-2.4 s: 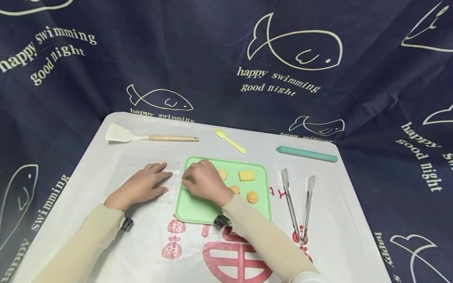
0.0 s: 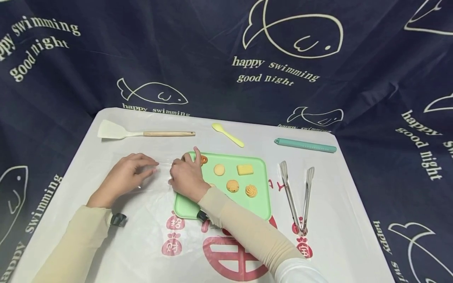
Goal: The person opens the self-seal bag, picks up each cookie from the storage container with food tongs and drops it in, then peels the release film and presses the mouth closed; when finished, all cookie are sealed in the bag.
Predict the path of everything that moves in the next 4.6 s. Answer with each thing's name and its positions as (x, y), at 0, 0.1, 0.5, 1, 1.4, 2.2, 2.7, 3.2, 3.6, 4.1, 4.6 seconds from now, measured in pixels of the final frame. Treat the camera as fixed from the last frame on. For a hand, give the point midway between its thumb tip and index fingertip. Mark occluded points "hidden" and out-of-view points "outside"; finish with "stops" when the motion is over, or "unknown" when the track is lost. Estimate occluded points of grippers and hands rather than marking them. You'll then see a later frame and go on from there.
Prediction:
clear self-seal plastic bag: (139, 176) (140, 176) (143, 175) (148, 174) (149, 178) stops
metal food tongs: (299, 197) (299, 197) (299, 197) (299, 197) (306, 203) (303, 202) (302, 202) (285, 204) (280, 203) (278, 202) (277, 200)
left hand: (159, 168) (159, 169) (159, 168) (164, 167) (170, 174) stops
right hand: (175, 181) (177, 173) (258, 167) (308, 194) (313, 197) (310, 204) (307, 203) (290, 205) (287, 206) (285, 204) (285, 202)

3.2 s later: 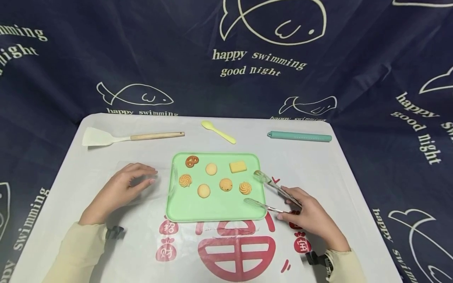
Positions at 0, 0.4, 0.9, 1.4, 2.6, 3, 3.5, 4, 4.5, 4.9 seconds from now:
metal food tongs: (279, 200) (274, 199) (273, 198) (271, 196) (270, 197) (267, 197) (268, 193) stops
swirl butter cookie: (245, 188) (245, 188) (245, 188) (244, 188) (241, 187) (240, 186) stops
right hand: (283, 202) (280, 202) (279, 200) (279, 198) (277, 199) (274, 198) (274, 196) stops

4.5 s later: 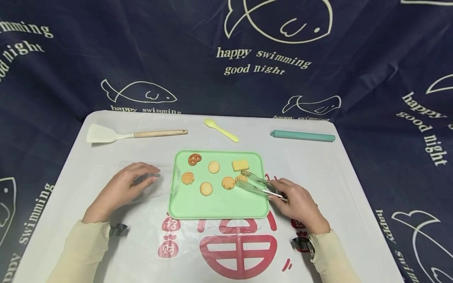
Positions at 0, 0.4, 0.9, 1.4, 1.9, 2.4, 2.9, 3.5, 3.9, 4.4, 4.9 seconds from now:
metal food tongs: (266, 189) (268, 190) (259, 187) (197, 182) (178, 180) (181, 180) (259, 174) (261, 171) (269, 182) (266, 180) (264, 179)
swirl butter cookie: (241, 181) (243, 182) (233, 179) (172, 182) (155, 186) stops
right hand: (273, 191) (274, 194) (265, 191) (206, 185) (187, 182) (192, 183) (266, 178) (272, 175) (277, 187) (275, 184) (274, 182)

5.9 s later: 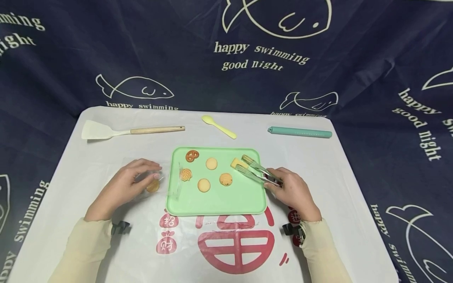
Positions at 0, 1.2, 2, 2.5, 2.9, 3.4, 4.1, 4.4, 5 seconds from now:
metal food tongs: (261, 174) (249, 175) (192, 179) (181, 176) (188, 175) (248, 182) (256, 181) (258, 179) (255, 179)
rectangular yellow biscuit: (239, 164) (224, 166) (168, 178) (157, 175) (162, 175) stops
round chocolate chip cookie: (226, 179) (226, 179) (226, 179) (226, 179) (226, 179) (226, 179) (230, 172) stops
right hand: (271, 178) (256, 178) (202, 182) (187, 178) (199, 178) (255, 186) (265, 185) (268, 183) (264, 182)

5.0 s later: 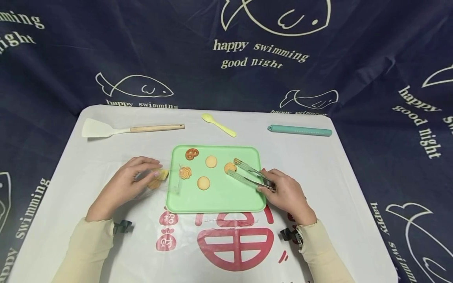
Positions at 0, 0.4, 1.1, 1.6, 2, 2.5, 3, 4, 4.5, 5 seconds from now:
metal food tongs: (254, 177) (256, 176) (254, 175) (252, 175) (250, 177) (224, 178) (187, 178) (180, 180) (171, 181) (221, 173)
round chocolate chip cookie: (230, 168) (231, 167) (231, 168) (230, 168) (227, 169) (199, 173) (163, 176) (153, 181) hidden hidden
right hand: (263, 180) (265, 180) (263, 179) (262, 180) (258, 182) (233, 182) (198, 181) (189, 181) (181, 181) (229, 177)

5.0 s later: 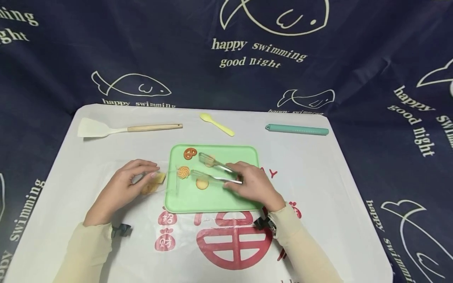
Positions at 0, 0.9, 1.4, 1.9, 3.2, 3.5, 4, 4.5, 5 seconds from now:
metal food tongs: (220, 172) (235, 165) (232, 166) (231, 167) (229, 169) (227, 171) (199, 181) (177, 181) (210, 178)
plain round cookie: (210, 161) (210, 159) (209, 158) (210, 161) (208, 163) (204, 166) (176, 180) (152, 184) (153, 185)
right hand: (228, 177) (243, 169) (240, 170) (240, 170) (238, 172) (235, 175) (210, 184) (187, 183) (219, 182)

